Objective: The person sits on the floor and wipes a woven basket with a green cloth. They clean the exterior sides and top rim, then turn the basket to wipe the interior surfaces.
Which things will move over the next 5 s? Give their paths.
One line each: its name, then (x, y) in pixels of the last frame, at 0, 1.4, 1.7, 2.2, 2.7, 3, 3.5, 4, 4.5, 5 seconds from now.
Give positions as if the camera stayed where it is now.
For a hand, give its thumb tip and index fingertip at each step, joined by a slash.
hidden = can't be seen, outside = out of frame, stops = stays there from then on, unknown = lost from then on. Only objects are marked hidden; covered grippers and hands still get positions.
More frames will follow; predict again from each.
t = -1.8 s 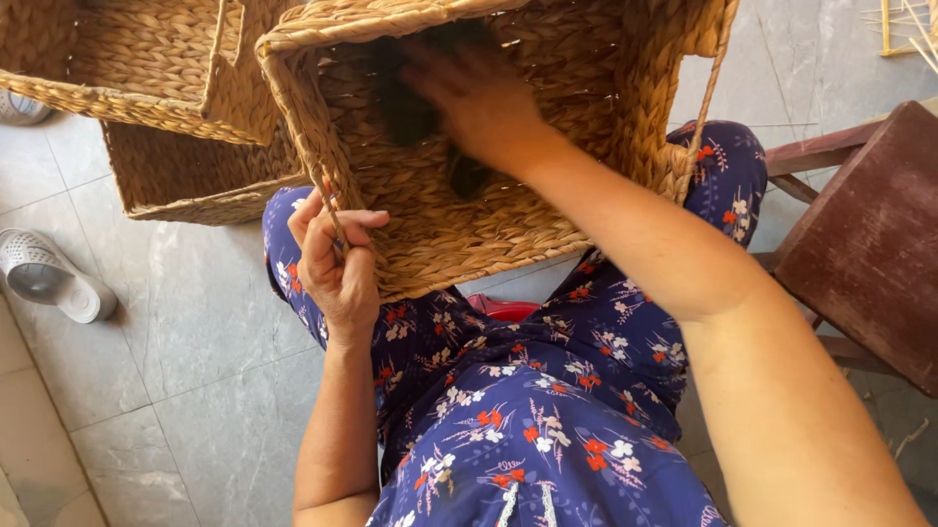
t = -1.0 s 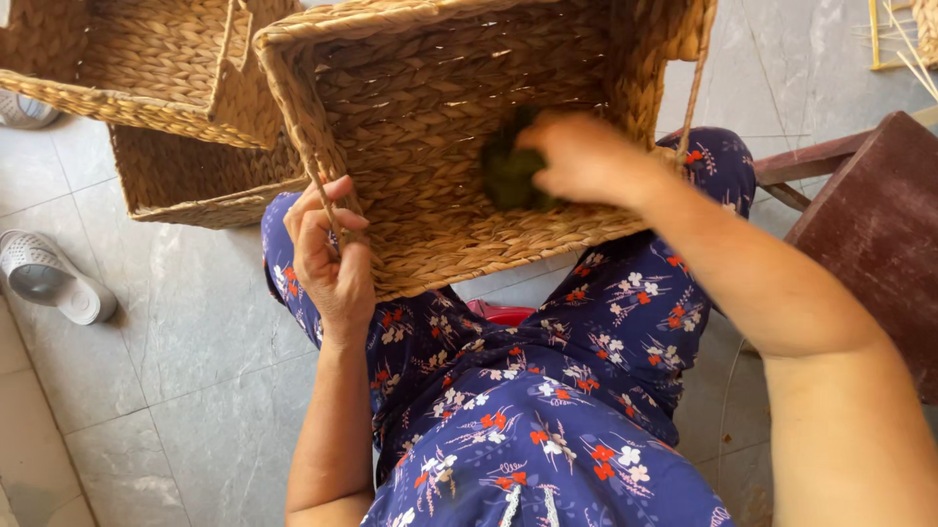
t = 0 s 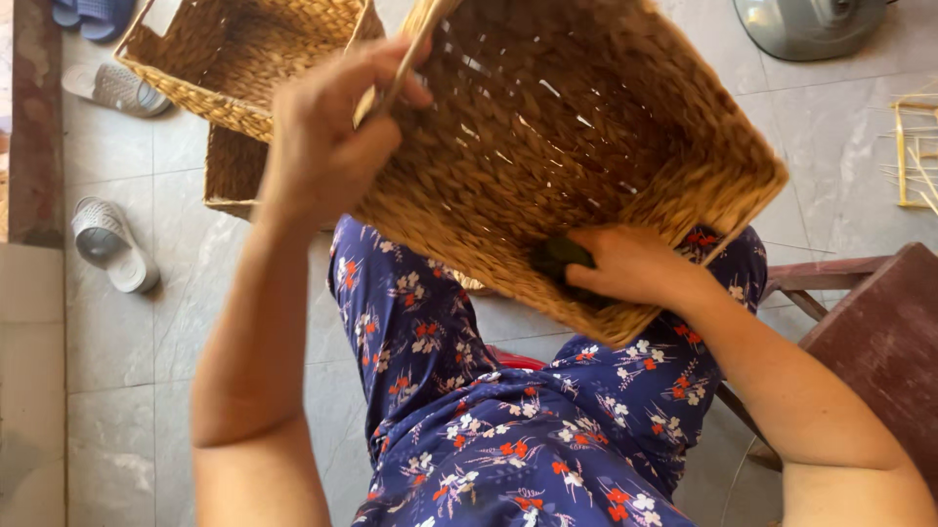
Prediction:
rectangular woven basket: (557, 154) (524, 150) (548, 148) (539, 148) (556, 143) (557, 147) (543, 145) (560, 150) (554, 151) (529, 191)
green cloth: (569, 266) (492, 285) (553, 251) (500, 269) (516, 262) (543, 248) (519, 259) (528, 270) (568, 273) (542, 284)
left hand: (378, 120)/(411, 90) (445, 236)/(391, 155) (453, 225)/(410, 151) (440, 231)/(401, 151) (447, 230)/(413, 158) (450, 236)/(408, 158) (444, 225)/(402, 148) (448, 217)/(408, 143) (445, 214)/(407, 127) (432, 218)/(381, 150)
right hand: (573, 273)/(574, 250) (502, 313)/(488, 278) (583, 273)/(585, 244) (532, 294)/(529, 264) (479, 306)/(478, 278) (566, 276)/(579, 252) (507, 315)/(506, 275) (482, 348)/(492, 307) (607, 334)/(584, 296) (574, 335)/(546, 313)

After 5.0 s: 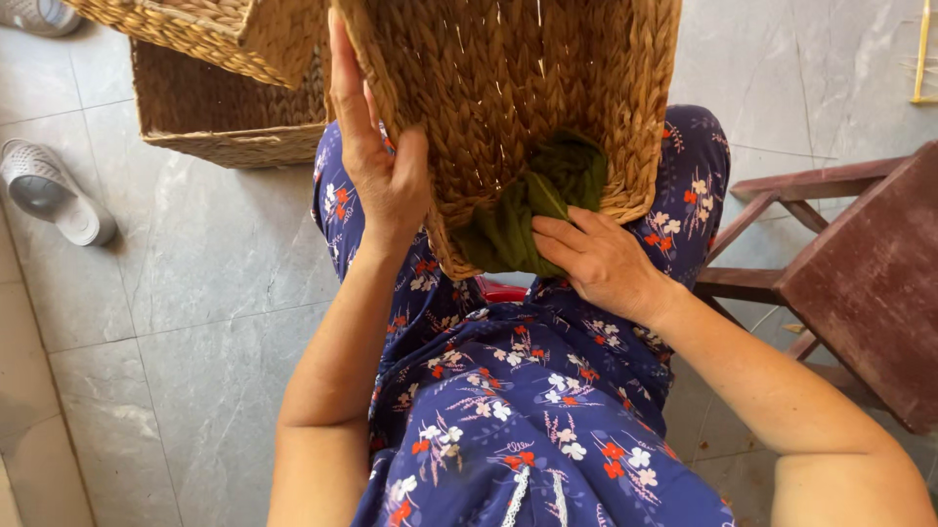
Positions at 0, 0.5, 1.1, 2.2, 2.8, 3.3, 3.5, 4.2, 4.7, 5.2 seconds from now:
rectangular woven basket: (520, 102) (543, 71) (556, 109) (555, 117) (561, 121) (570, 118) (567, 119) (572, 116) stops
green cloth: (535, 208) (590, 138) (475, 194) (555, 177) (548, 183) (440, 205) (511, 215) (484, 201) (453, 212) (584, 216)
left hand: (414, 140)/(348, 57) (415, 144)/(390, 24) (424, 61)/outside (370, 139)/(330, 40) (376, 143)/(342, 55) (375, 138)/(347, 49) (379, 133)/(353, 41) (378, 128)/(357, 33) (386, 127)/(361, 32) (392, 132)/(371, 36)
right hand: (568, 259)/(539, 238) (611, 151)/(604, 126) (473, 247)/(477, 217) (579, 196)/(581, 185) (582, 219)/(590, 216) (427, 276)/(430, 231) (546, 278)/(539, 229) (507, 221)/(494, 193) (448, 272)/(442, 229) (611, 267)/(613, 204)

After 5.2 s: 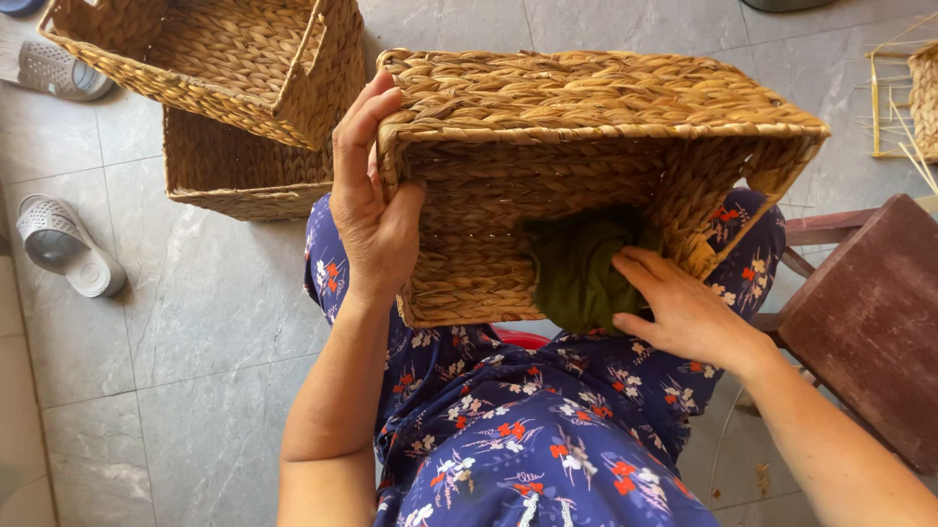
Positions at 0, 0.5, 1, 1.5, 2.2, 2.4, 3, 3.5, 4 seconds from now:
rectangular woven basket: (583, 181) (576, 181) (575, 180) (570, 177) (561, 179) (562, 184) (552, 177) (534, 172) (537, 172)
green cloth: (586, 266) (527, 244) (530, 235) (600, 228) (602, 173) (552, 143) (589, 166) (502, 211) (493, 232)
left hand: (408, 193)/(395, 112) (396, 193)/(381, 113) (399, 190)/(384, 111) (415, 188)/(375, 101) (404, 196)/(374, 110) (410, 185)/(373, 109) (406, 193)/(372, 108) (403, 154)/(366, 84) (406, 157)/(381, 81)
right hand: (615, 316)/(613, 254) (494, 267)/(488, 235) (457, 261)/(452, 250) (595, 242)/(600, 221) (630, 179)/(605, 126) (547, 176)/(527, 133) (630, 174)/(635, 117) (545, 234)/(498, 219) (510, 249)/(490, 234)

